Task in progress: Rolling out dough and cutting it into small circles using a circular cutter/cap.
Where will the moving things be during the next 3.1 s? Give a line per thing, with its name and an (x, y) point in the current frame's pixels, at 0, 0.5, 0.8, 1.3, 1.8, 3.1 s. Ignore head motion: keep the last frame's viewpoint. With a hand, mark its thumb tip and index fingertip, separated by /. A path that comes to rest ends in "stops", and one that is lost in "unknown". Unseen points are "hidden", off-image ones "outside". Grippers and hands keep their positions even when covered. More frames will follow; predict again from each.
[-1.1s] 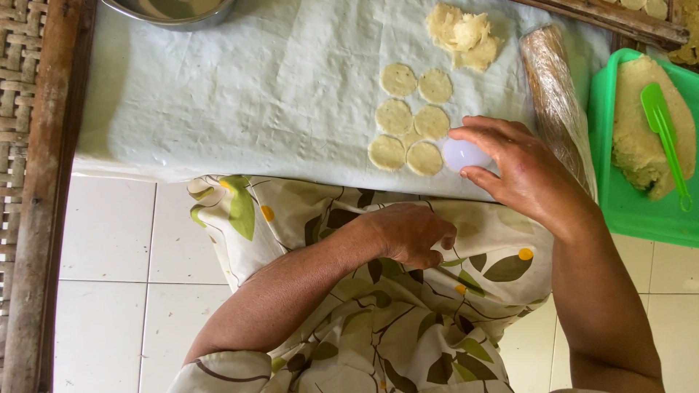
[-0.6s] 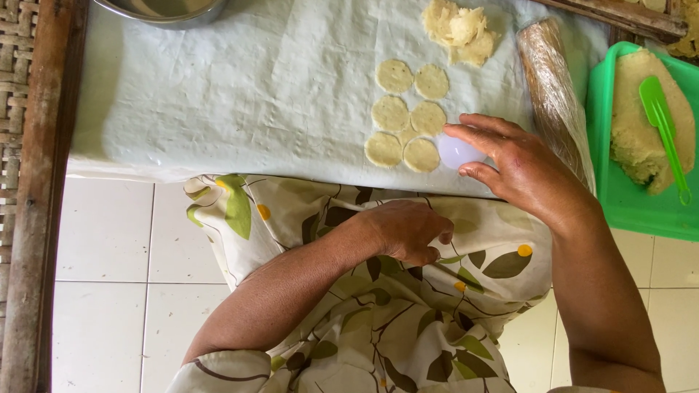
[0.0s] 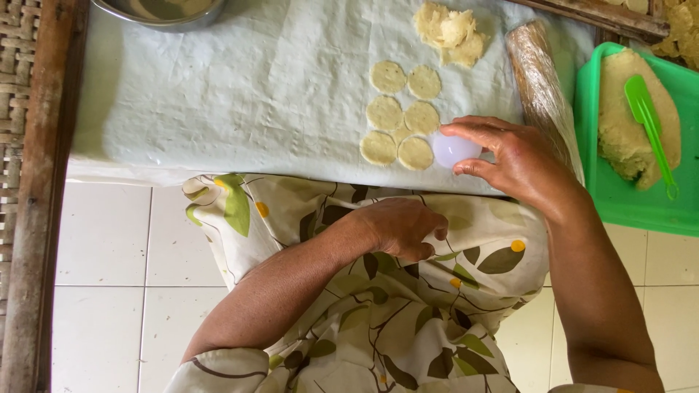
translucent pale purple cutter cap: (453, 148) (502, 136) (495, 134) (495, 134) (495, 134) hidden
small dough scrap: (401, 132) (401, 132) (401, 132) (401, 132) hidden (428, 110)
thin dough trimming: hidden (471, 161) (466, 161) (423, 144) hidden hidden
right hand: (461, 171)/(447, 128) (489, 157)/(497, 126) (464, 170)/(476, 162) (444, 138)/(429, 144) (424, 130)/(403, 142) (443, 103)/(444, 97)

